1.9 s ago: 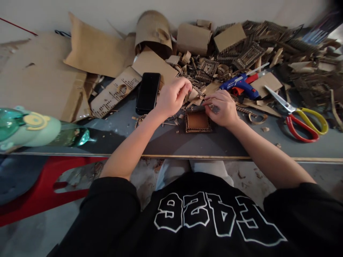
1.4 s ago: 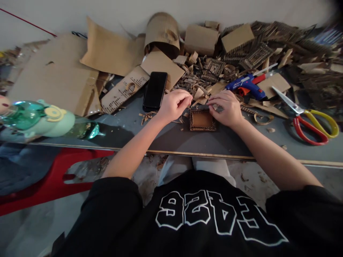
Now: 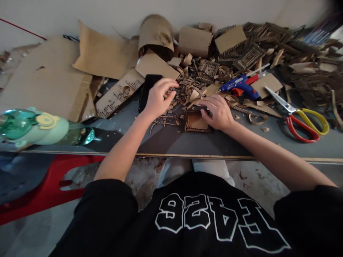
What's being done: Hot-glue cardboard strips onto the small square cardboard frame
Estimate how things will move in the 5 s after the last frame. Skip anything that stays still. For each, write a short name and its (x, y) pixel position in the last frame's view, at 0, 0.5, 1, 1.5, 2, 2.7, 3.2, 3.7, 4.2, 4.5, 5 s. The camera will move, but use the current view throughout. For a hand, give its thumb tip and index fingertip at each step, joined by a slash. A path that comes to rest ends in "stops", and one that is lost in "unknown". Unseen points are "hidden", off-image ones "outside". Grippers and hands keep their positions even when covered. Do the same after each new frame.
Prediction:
thin corrugated cardboard strip: hidden hidden (187, 67) (204, 105) (194, 108) (192, 108) (192, 107) (193, 108) (195, 109) stops
left hand: (175, 92)/(178, 86) (194, 116)/(195, 110) (192, 131)/(193, 107) (204, 135)/(180, 101) (191, 137)/(193, 103) (192, 116)/(195, 107) (193, 117)/(195, 108) (193, 117)/(195, 109) (193, 114)/(194, 109) stops
right hand: (202, 108)/(197, 104) (183, 80)/(187, 82) (185, 67)/(187, 65) (207, 106)/(202, 102) (198, 109)/(194, 110) (197, 110)/(193, 112) (198, 110)/(194, 113) (198, 110)/(195, 110) (201, 112)/(198, 111) stops

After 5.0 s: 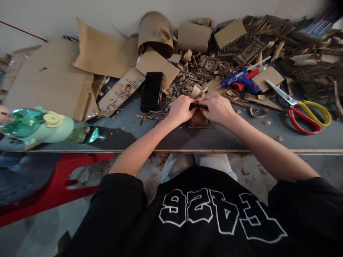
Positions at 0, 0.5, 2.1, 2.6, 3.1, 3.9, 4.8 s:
blue hot glue gun: (240, 79) (240, 79) (265, 45) (221, 84) (210, 91) (213, 91) (217, 91)
left hand: (194, 109)/(194, 105) (194, 108)/(195, 99) (192, 120)/(189, 105) (193, 116)/(186, 102) (194, 115)/(188, 104) stops
right hand: (202, 107)/(198, 107) (204, 106)/(198, 102) (257, 65)/(266, 55) (219, 95)/(224, 87) (209, 97)/(213, 83) (221, 99)/(216, 88) (224, 99)/(221, 86)

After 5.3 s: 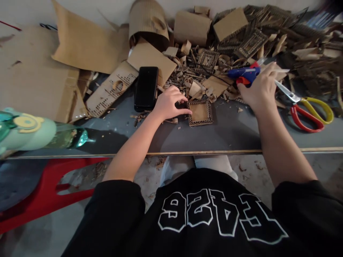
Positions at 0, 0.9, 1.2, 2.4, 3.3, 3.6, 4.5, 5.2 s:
short cardboard strip: hidden (187, 57) (193, 91) (194, 102) (195, 100) (194, 99) (195, 97) hidden
left hand: (193, 117)/(187, 103) (179, 89)/(179, 87) (192, 96)/(192, 86) (197, 116)/(192, 94) (195, 116)/(190, 104) (195, 116)/(189, 105) (194, 112)/(193, 94) (196, 109)/(196, 106)
right hand: (238, 88)/(275, 64) (190, 64)/(188, 63) (197, 91)/(192, 92) (196, 102)/(195, 104) (196, 99)/(193, 101) (197, 99)/(193, 101) (203, 96)/(194, 94) (200, 94)/(202, 91)

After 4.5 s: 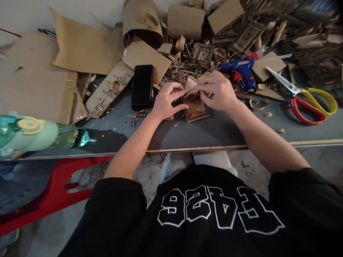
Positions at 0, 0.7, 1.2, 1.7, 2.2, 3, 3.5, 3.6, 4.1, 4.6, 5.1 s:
small square cardboard frame: (195, 108) (198, 115) (199, 116) (199, 116) (199, 116) (199, 116) (199, 116) (199, 116) (199, 116) (199, 116) (194, 115)
narrow corrugated cardboard strip: hidden hidden hidden hidden hidden (198, 76) (199, 81) (199, 80) (207, 74) (210, 77) (201, 89)
left hand: (189, 109)/(189, 90) (192, 106)/(193, 103) (193, 105)/(194, 103) (189, 96)/(191, 96) (178, 65)/(183, 65) (200, 78)/(194, 75) (200, 77)/(194, 81) (199, 75)/(195, 80) (185, 119)/(192, 88) (193, 124)/(187, 107) (204, 87)/(200, 89)
right hand: (198, 92)/(190, 91) (196, 90)/(199, 87) (215, 67)/(213, 68) (212, 72)/(211, 51) (205, 76)/(200, 79) (200, 80)/(198, 77) (198, 85)/(195, 80) (199, 84)/(196, 79) (206, 75)/(205, 71) (207, 77)/(208, 76) (199, 90)/(202, 92)

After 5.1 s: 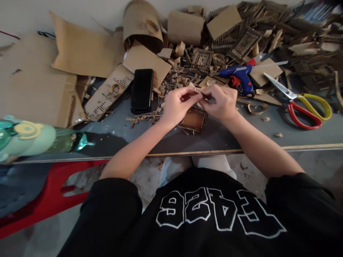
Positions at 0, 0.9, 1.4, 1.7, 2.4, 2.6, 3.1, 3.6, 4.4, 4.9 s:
blue hot glue gun: (238, 76) (248, 61) (228, 72) (219, 86) (211, 90) (214, 89) (222, 88) (215, 81) (210, 90) (218, 89)
left hand: (203, 92)/(199, 93) (184, 132)/(190, 105) (185, 128)/(186, 100) (188, 129)/(184, 107) (191, 131)/(182, 111) stops
right hand: (198, 94)/(201, 95) (238, 76)/(254, 67) (229, 86)/(233, 74) (223, 96)/(223, 77) (219, 98)/(212, 83) (223, 97)/(218, 81) (229, 94)/(227, 79) (219, 94)/(223, 80) (221, 97)/(215, 85) (229, 92)/(223, 82)

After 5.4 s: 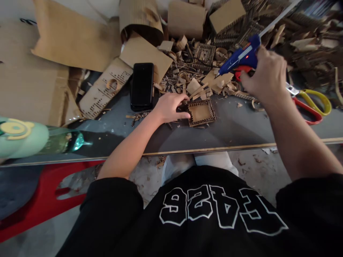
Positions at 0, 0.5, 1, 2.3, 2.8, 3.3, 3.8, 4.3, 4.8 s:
blue hot glue gun: (242, 58) (240, 71) (240, 71) (240, 71) (234, 70) (233, 74) (255, 41) (227, 66) (219, 73)
left hand: (196, 117)/(188, 102) (188, 91)/(192, 92) (199, 103)/(199, 108) (196, 110)/(194, 96) (192, 126)/(190, 97) (193, 127)/(190, 99) stops
right hand: (242, 76)/(254, 55) (220, 85)/(217, 79) (210, 94)/(205, 94) (210, 95)/(204, 94) (225, 82)/(240, 78) (226, 92)/(243, 81) (245, 59)/(256, 56) (226, 76)/(229, 72) (219, 85)/(221, 77)

